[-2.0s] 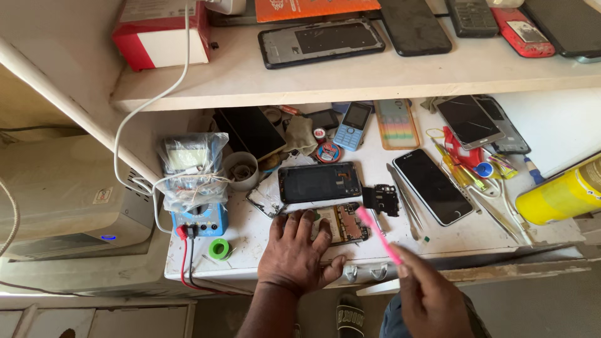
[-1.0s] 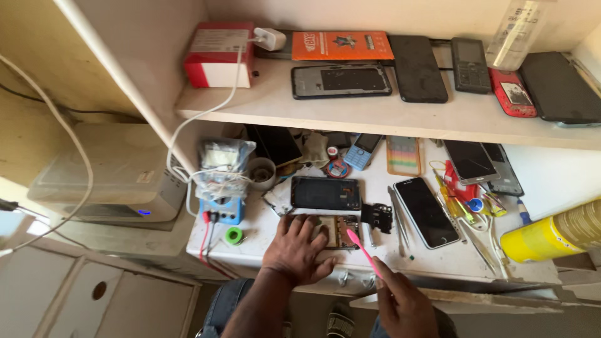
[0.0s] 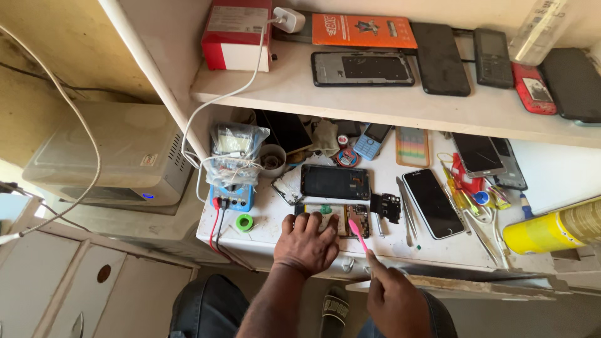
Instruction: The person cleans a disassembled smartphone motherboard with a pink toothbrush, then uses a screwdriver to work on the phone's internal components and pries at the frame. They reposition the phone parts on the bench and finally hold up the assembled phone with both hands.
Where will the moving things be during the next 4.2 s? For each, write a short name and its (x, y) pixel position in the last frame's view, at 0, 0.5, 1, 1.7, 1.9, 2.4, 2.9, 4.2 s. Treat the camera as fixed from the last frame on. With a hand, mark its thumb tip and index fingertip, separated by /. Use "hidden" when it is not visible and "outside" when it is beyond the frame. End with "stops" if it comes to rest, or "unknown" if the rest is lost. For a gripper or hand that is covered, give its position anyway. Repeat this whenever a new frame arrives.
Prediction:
pink toothbrush: (364, 247) (365, 249) (366, 231) (367, 229) (379, 229) (377, 230) (370, 228) (373, 254)
right hand: (374, 277)/(369, 248) (375, 279)/(370, 252) (372, 263)/(368, 234) (373, 255)/(370, 232) (387, 256)/(382, 229) (383, 253)/(379, 232) (378, 250)/(373, 228) (382, 289)/(379, 260)

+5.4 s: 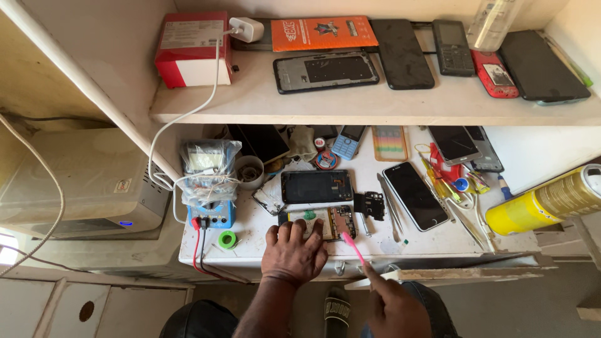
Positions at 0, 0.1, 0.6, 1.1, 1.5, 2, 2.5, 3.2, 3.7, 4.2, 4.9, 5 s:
pink toothbrush: (360, 256) (355, 257) (356, 260) (358, 256) (356, 255) (367, 254) (366, 254) (353, 253) (392, 235) (397, 194) (394, 189) (394, 189)
left hand: (323, 248)/(319, 219) (323, 248)/(319, 220) (322, 248)/(318, 220) (321, 249)/(318, 220) (322, 247)/(318, 220) (321, 248)/(318, 220) (322, 248)/(318, 221) (324, 248)/(320, 221) (325, 247)/(321, 220) (321, 247)/(316, 218) (338, 226)/(314, 212) (341, 230)/(318, 213)
right hand: (374, 292)/(363, 259) (368, 294)/(361, 260) (369, 299)/(359, 264) (373, 294)/(363, 263) (371, 292)/(361, 259) (381, 288)/(375, 261) (380, 290)/(373, 261) (365, 282)/(357, 255) (391, 256)/(399, 240) (395, 214)/(402, 214) (394, 210)/(401, 205) (394, 209)/(400, 206)

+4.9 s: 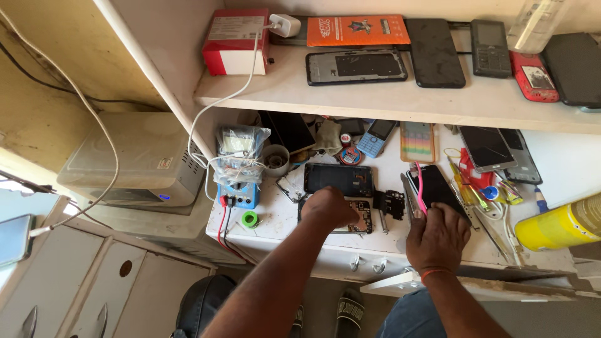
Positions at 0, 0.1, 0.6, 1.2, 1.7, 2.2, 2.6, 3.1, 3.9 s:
left hand: (358, 225)/(336, 209) (361, 228)/(340, 211) (359, 225)/(342, 205) (364, 223)/(357, 208) (353, 219)/(346, 210) (362, 228)/(347, 211) (360, 229)/(349, 209) (358, 226)/(352, 212) (355, 217)/(351, 202)

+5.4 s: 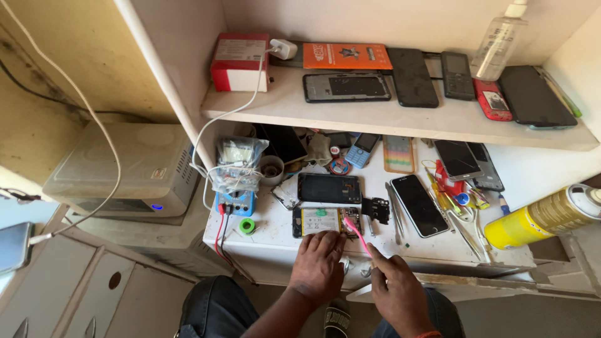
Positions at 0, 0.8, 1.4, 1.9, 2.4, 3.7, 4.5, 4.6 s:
pink toothbrush: (362, 241) (362, 240) (359, 240) (355, 237) (353, 237) (369, 239) (368, 260) (369, 260)
right hand: (373, 267)/(370, 245) (377, 261)/(368, 245) (375, 259)/(365, 243) (366, 258)/(360, 241) (364, 261)/(359, 246) (374, 260)/(375, 244) (377, 280)/(379, 268) (380, 281)/(382, 259)

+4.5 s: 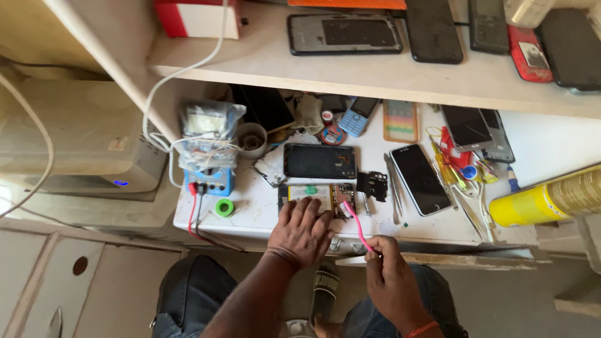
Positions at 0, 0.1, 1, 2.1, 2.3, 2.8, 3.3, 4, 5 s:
pink toothbrush: (361, 232) (362, 232) (357, 223) (326, 238) (327, 232) (355, 215) (336, 227) (318, 213) (333, 224)
right hand: (368, 252)/(371, 240) (372, 253)/(375, 231) (374, 251)/(362, 225) (336, 249)/(332, 217) (337, 246)/(337, 209) (358, 225)/(352, 199) (346, 236)/(342, 211) (346, 220)/(350, 219) (342, 230)/(338, 209)

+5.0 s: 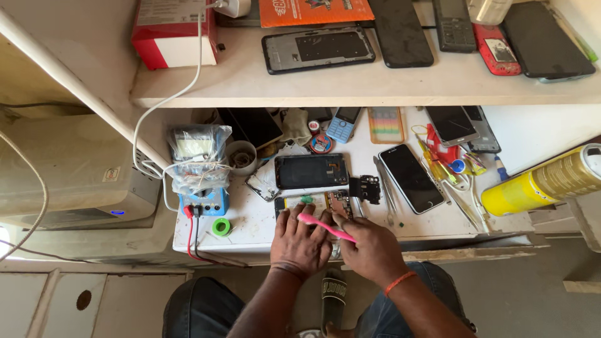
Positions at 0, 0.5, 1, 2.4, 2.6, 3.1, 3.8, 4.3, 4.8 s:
pink toothbrush: (332, 230) (314, 219) (317, 240) (399, 187) (395, 184) stops
right hand: (341, 235)/(335, 215) (334, 223)/(341, 225) (342, 239)/(346, 236) (394, 208)/(398, 190) (398, 203)/(401, 184) (344, 231)/(332, 216) (347, 230)/(342, 222) (346, 218)/(339, 221) (354, 226)/(351, 201)

